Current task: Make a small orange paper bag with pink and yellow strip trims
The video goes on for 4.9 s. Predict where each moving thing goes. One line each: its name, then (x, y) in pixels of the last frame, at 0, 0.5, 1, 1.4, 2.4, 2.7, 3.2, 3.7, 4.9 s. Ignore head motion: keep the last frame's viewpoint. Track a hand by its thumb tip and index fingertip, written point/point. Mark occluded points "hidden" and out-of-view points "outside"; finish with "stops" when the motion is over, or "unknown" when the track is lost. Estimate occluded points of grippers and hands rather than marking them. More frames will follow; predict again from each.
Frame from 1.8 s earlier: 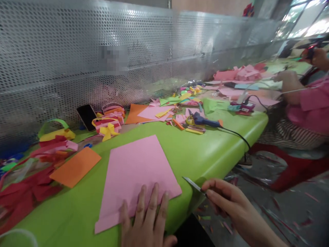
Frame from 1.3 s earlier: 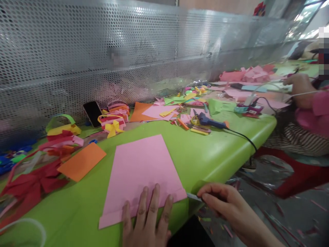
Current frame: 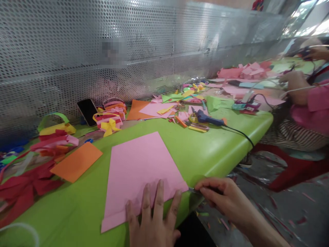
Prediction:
large pink paper sheet: (142, 173) (142, 173) (142, 173) (142, 173) (142, 173) (145, 183) (145, 183) (149, 183) (148, 175)
thin metal craft knife: (192, 189) (184, 196) (186, 197) (174, 206) (154, 219) (150, 223) (142, 225) (136, 225) (178, 164)
left hand: (158, 222)/(179, 191) (178, 225)/(178, 191) outside/(160, 207) outside/(156, 208) outside/(121, 227) outside/(122, 229) (113, 246)/(122, 231) (105, 230)/(118, 232) (116, 227)/(115, 229)
right hand: (199, 191)/(193, 192) (191, 198)/(185, 199) (191, 198)/(186, 201) (182, 207)/(176, 212) (159, 224)/(152, 230) (153, 231)/(145, 236) (139, 236)/(132, 242) (135, 243)/outside (172, 186)/(167, 184)

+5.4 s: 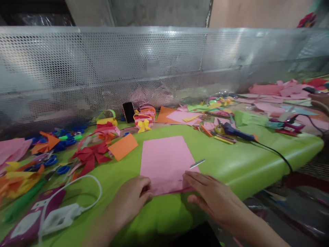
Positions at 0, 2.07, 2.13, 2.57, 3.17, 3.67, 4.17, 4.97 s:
large pink paper sheet: (166, 163) (166, 156) stops
folded pink paper strip: (169, 188) (154, 159) (150, 159) (144, 165) (145, 164) (157, 166) (163, 171) (164, 173)
blue hot glue gun: (238, 133) (238, 133) (236, 133) (229, 132) (207, 123) (198, 154) (191, 169) (187, 167)
left hand: (151, 192)/(150, 195) (151, 147)/(153, 147) (149, 145)/(152, 146) (151, 146)/(149, 152) (152, 148)/(156, 151) (151, 166)/(157, 166) (162, 171)/(159, 174) (160, 174)/(160, 175)
right hand: (188, 192)/(181, 174) (221, 130)/(220, 131) unknown

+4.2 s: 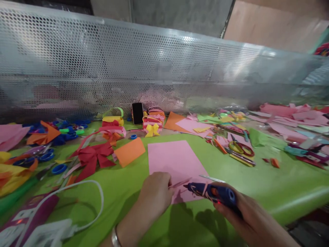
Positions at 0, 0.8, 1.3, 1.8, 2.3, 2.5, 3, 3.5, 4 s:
folded pink paper strip: (175, 187) (176, 190) (160, 201) (157, 207) (154, 211) (150, 215) (134, 226) (124, 231) (124, 233)
blue hot glue gun: (212, 192) (205, 188) (211, 182) (187, 195) (198, 184) (192, 188) (157, 211) (144, 218) (143, 220)
left hand: (175, 188)/(170, 191) (172, 191)/(171, 192) (145, 201)/(157, 197) (153, 201)/(156, 198) (129, 221)/(141, 207) (125, 229)/(137, 230) (125, 232)/(143, 224) (115, 244)/(137, 234) (124, 224)/(135, 231)
right hand: (217, 201)/(210, 188) (211, 193)/(214, 197) (215, 187)/(220, 193) (193, 200)/(190, 198) (202, 188)/(212, 197) (196, 193)/(206, 201) (163, 217)/(170, 217) (151, 223)/(157, 221) (150, 229)/(152, 226)

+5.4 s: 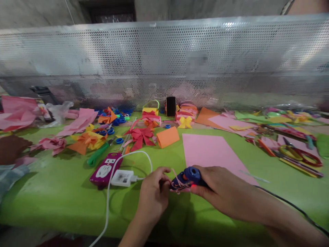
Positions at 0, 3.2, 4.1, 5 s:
folded pink paper strip: (172, 189) (196, 179) stops
blue hot glue gun: (187, 178) outside stops
left hand: (166, 183)/(171, 174) (169, 181)/(171, 181) (170, 182)/(179, 188) (180, 181)/(181, 182)
right hand: (191, 185)/(196, 186) (299, 153)/(287, 146) (214, 177)/(217, 181) (219, 176)/(214, 180)

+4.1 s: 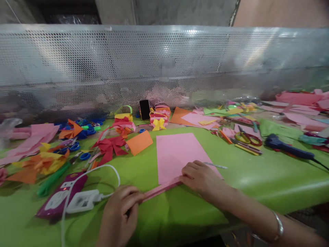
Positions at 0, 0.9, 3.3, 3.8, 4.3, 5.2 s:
folded pink paper strip: (161, 189) (164, 187) (182, 172) (163, 150) (151, 135) (146, 138)
left hand: (135, 197)/(146, 200) (150, 192)/(152, 191) unknown
right hand: (182, 178)/(185, 182) (187, 177)/(183, 181) (174, 175)/(174, 177) (217, 121)/(206, 130) (244, 137)/(251, 145) (168, 146)/(176, 153)

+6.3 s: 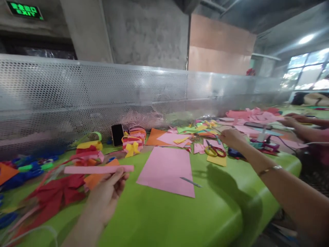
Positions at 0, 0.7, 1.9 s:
small dark thread snips: (219, 133) (141, 172) (143, 176)
left hand: (122, 174)/(123, 170) (127, 176)/(127, 174) (130, 178)/(130, 176)
right hand: (210, 134)/(214, 134) (143, 174)/(145, 184) (141, 178)/(141, 187)

